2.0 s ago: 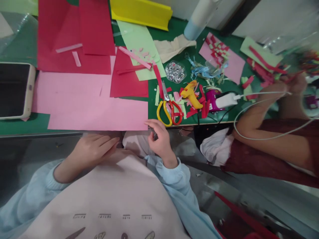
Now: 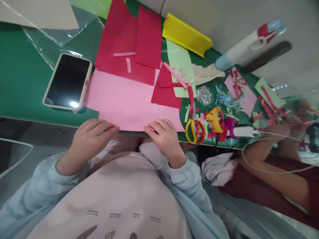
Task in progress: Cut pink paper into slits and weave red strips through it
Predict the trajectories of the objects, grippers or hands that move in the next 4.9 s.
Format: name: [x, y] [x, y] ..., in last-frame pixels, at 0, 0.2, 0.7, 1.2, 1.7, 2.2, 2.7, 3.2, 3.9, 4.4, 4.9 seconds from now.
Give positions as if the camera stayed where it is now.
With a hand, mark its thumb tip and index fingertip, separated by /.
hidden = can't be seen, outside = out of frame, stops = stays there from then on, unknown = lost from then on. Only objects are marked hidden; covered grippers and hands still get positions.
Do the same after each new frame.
long pink paper sheet: [142, 115] [142, 114] [141, 112] [141, 112] [140, 110] [140, 110] [140, 109] [140, 109] [140, 108] [139, 110] [140, 112]
left hand: [115, 132]/[120, 131] [118, 132]/[122, 130] [115, 132]/[117, 130] [115, 143]/[120, 132] stops
right hand: [149, 130]/[145, 129] [145, 129]/[143, 128] [123, 128]/[124, 128] [122, 125]/[125, 127] [124, 124]/[126, 127] [125, 122]/[127, 126] [126, 122]/[128, 126] [125, 122]/[128, 127] [125, 124]/[127, 126] [125, 124]/[127, 126] [134, 126]/[139, 129]

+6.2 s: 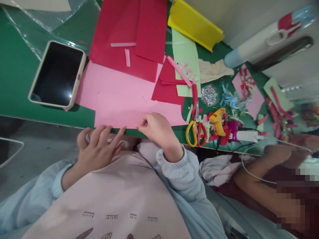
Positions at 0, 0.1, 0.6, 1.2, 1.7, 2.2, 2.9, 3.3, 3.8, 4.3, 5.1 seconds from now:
long pink paper sheet: [140, 113] [139, 113] [137, 115] [137, 115] [137, 116] [137, 116] [133, 114] stops
left hand: [122, 143]/[126, 128] [126, 143]/[128, 127] [128, 142]/[132, 129] [135, 148]/[137, 130] [134, 142]/[143, 129] [139, 143]/[152, 131] [139, 144]/[151, 132] [137, 144]/[150, 133] [140, 141]/[156, 133] [154, 146]/[160, 133] [150, 147]/[162, 137]
right hand: [138, 126]/[143, 130] [138, 126]/[143, 130] [142, 127]/[147, 131] [149, 129]/[153, 132] [151, 128]/[153, 131] [159, 130]/[162, 133] [159, 131]/[163, 135] [158, 131]/[162, 135] [157, 131]/[161, 134] [169, 133]/[171, 135] [169, 133]/[170, 135]

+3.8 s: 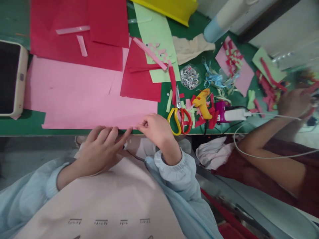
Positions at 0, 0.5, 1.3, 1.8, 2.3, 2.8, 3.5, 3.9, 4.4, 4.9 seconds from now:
long pink paper sheet: [102, 112] [101, 112] [102, 111] [102, 111] [100, 107] [101, 106] [103, 106] stops
left hand: [117, 139]/[131, 128] [132, 142]/[134, 128] [129, 144]/[138, 131] [132, 142]/[146, 130] [136, 144]/[147, 132] [138, 145]/[146, 132] [137, 143]/[151, 132] [136, 143]/[146, 130] [123, 139]/[134, 126] [126, 141]/[133, 128]
right hand: [135, 125]/[141, 128] [148, 126]/[152, 128] [148, 126]/[151, 128] [148, 125]/[151, 128] [151, 129]/[154, 132] [152, 128]/[154, 131] [160, 142]/[153, 130] [155, 146]/[151, 131] [156, 147]/[152, 132] [156, 145]/[151, 136]

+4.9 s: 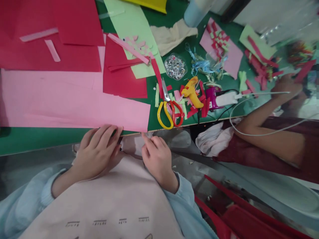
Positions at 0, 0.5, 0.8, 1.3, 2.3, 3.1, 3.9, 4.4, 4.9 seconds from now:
long pink paper sheet: [86, 111] [87, 111] [87, 111] [96, 109] [95, 110] [96, 110] [97, 111] [98, 112] [94, 113]
left hand: [118, 144]/[122, 129] [120, 142]/[128, 127] [121, 143]/[130, 127] [129, 144]/[134, 127] [106, 143]/[109, 124] [100, 144]/[99, 126] [88, 144]/[85, 129] [72, 145]/[63, 126] [58, 145]/[47, 125]
right hand: [148, 143]/[142, 134] [139, 140]/[135, 129] [147, 140]/[144, 129] [139, 135]/[135, 125] [135, 134]/[130, 124] [116, 137]/[112, 126] [96, 136]/[91, 126] [100, 137]/[92, 127] [101, 137]/[93, 127]

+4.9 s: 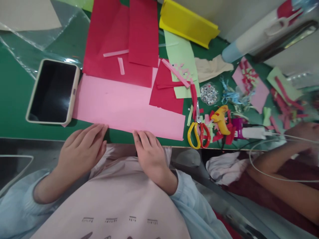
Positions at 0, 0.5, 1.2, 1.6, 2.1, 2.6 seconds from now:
long pink paper sheet: [140, 120] [131, 116] [124, 113] [126, 111] [134, 99] [137, 95]
left hand: [105, 141]/[110, 124] [107, 139]/[113, 121] [107, 138]/[105, 137] [149, 138]/[155, 131] [150, 137]/[152, 137] [143, 128]/[142, 121]
right hand: [140, 142]/[133, 132] [155, 146]/[150, 134] [183, 150]/[178, 139] [179, 140]/[177, 137] [175, 149]/[170, 147] [145, 148]/[145, 138]

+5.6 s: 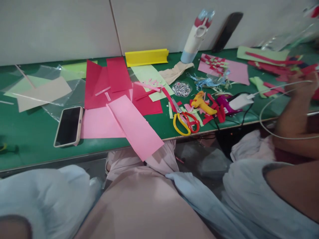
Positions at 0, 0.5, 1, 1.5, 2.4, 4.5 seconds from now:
long pink paper sheet: [135, 126] [135, 126] [135, 126] [134, 124] [132, 119] [132, 124]
scissors with red and yellow handles: [181, 118] [181, 118] [180, 117] [180, 116] [184, 154] hidden

